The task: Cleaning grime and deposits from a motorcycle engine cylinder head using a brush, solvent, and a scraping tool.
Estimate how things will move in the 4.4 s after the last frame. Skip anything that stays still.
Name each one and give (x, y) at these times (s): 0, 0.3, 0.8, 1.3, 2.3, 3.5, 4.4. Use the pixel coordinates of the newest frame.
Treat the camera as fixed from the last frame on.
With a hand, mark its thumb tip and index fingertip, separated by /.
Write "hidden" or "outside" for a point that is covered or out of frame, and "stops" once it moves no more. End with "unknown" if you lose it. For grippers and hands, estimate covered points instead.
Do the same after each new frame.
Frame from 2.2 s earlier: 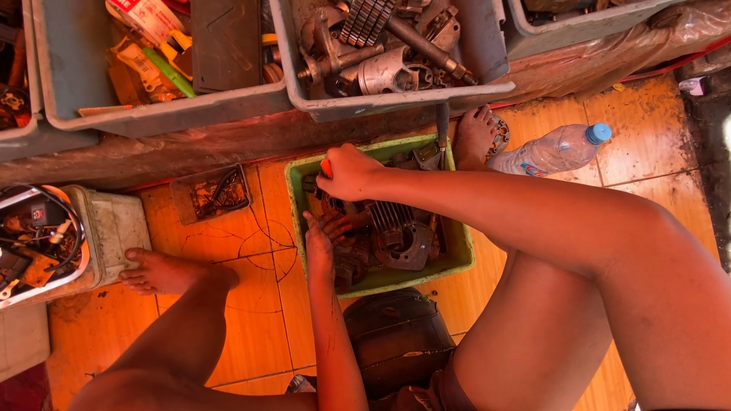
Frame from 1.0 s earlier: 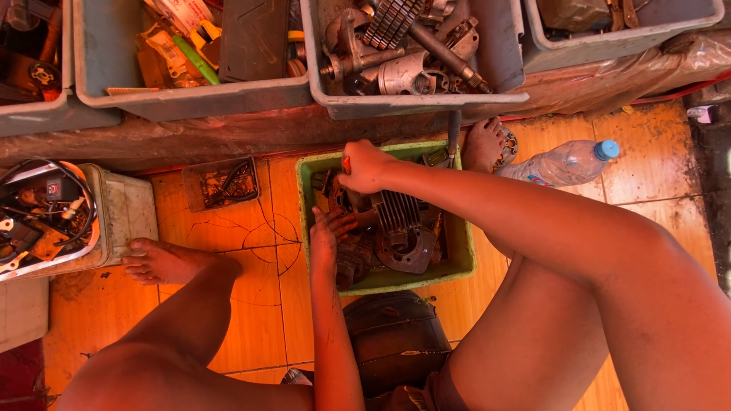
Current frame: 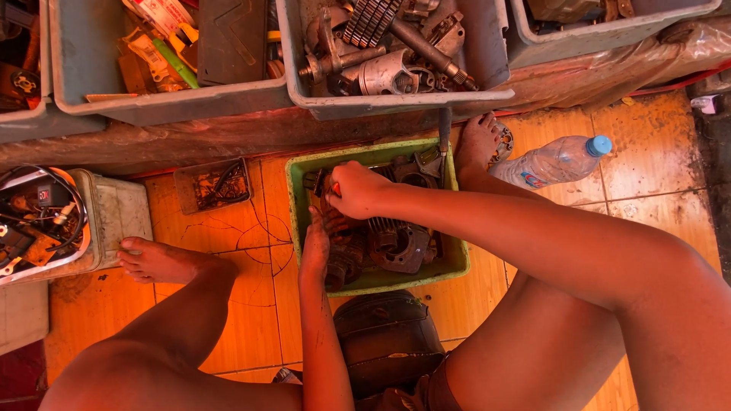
orange-handled scraping tool: (336, 190) (336, 202) (352, 191) (353, 189) (356, 182) (353, 181) (349, 192)
right hand: (330, 194)/(346, 204) (330, 210)/(348, 214) (347, 198)/(344, 199) (349, 204)/(341, 193) (354, 192)/(343, 177) (352, 193)/(344, 193) (350, 201)/(346, 198)

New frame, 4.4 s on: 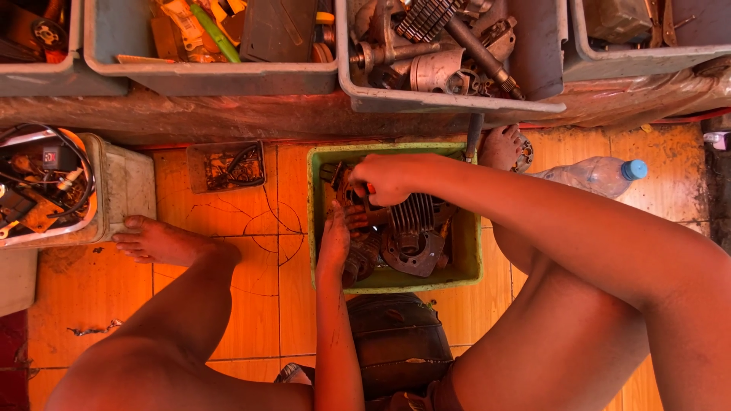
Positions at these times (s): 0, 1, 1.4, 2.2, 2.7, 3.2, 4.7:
orange-handled scraping tool: (370, 188) (364, 182) (368, 178) (377, 185) (370, 178) (370, 172) (348, 177)
right hand: (371, 198)/(365, 194) (364, 194)/(353, 189) (370, 196)/(353, 194) (379, 200)/(366, 201) (370, 188)/(362, 187) (369, 180)/(366, 178) (349, 188)/(361, 184)

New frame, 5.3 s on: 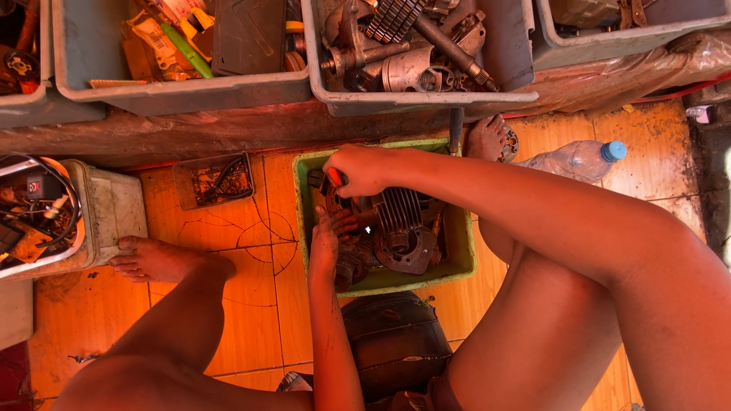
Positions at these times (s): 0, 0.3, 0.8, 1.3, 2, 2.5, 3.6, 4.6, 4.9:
orange-handled scraping tool: (335, 178) (338, 173) (347, 176) (377, 153) (434, 186) (438, 207) (383, 211) (412, 200) (395, 198)
finned engine cylinder block: (399, 205) (399, 205) (399, 205) (399, 205) (401, 198) (401, 221) (406, 206) (398, 228) (394, 230)
left hand: (326, 191)/(339, 208) (324, 191)/(339, 208) (314, 199)/(346, 204) (336, 192)/(340, 205) (351, 191)/(339, 196) (360, 205)/(342, 207) (371, 200)/(363, 205) (329, 208)/(327, 206) (352, 182)/(342, 171)
right hand: (341, 192)/(345, 189) (342, 185)/(345, 182) (346, 195)/(348, 198) (377, 159)/(376, 167) (407, 179)/(425, 187) (409, 204)/(426, 223) (374, 217)/(388, 213) (399, 199)/(397, 199) (385, 212)/(382, 214)

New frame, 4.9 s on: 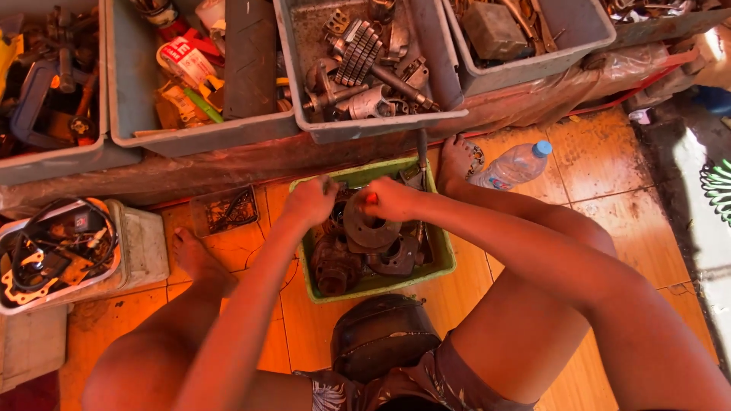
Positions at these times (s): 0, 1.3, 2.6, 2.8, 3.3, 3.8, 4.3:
orange-handled scraping tool: (371, 200) (399, 166) (389, 236) (397, 219) (381, 208) (368, 226) (377, 194)
left hand: (334, 187)/(328, 183) (340, 261)/(348, 237) (337, 251)/(334, 245) (340, 253)/(339, 238) (312, 263)/(313, 257) (315, 256)/(334, 237) (307, 264)/(339, 235)
right hand: (364, 211)/(363, 215) (388, 178)/(397, 188) (379, 240)/(388, 248) (395, 214)/(396, 216) (371, 207)/(375, 215) (362, 235)/(370, 243) (364, 206)/(367, 212)

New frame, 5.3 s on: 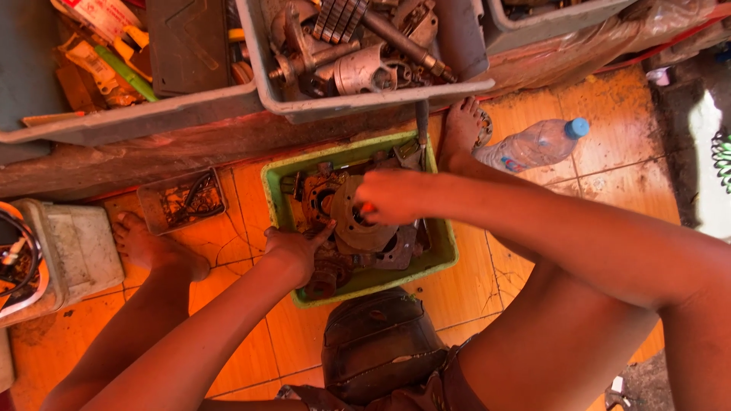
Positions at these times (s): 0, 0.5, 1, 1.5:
left hand: (286, 274)/(328, 230) (289, 270)/(328, 231) (313, 257)/(326, 231) (314, 257)/(328, 230)
right hand: (368, 218)/(379, 218) (362, 225)/(374, 221) (379, 229)/(379, 229) (364, 226)/(369, 223)

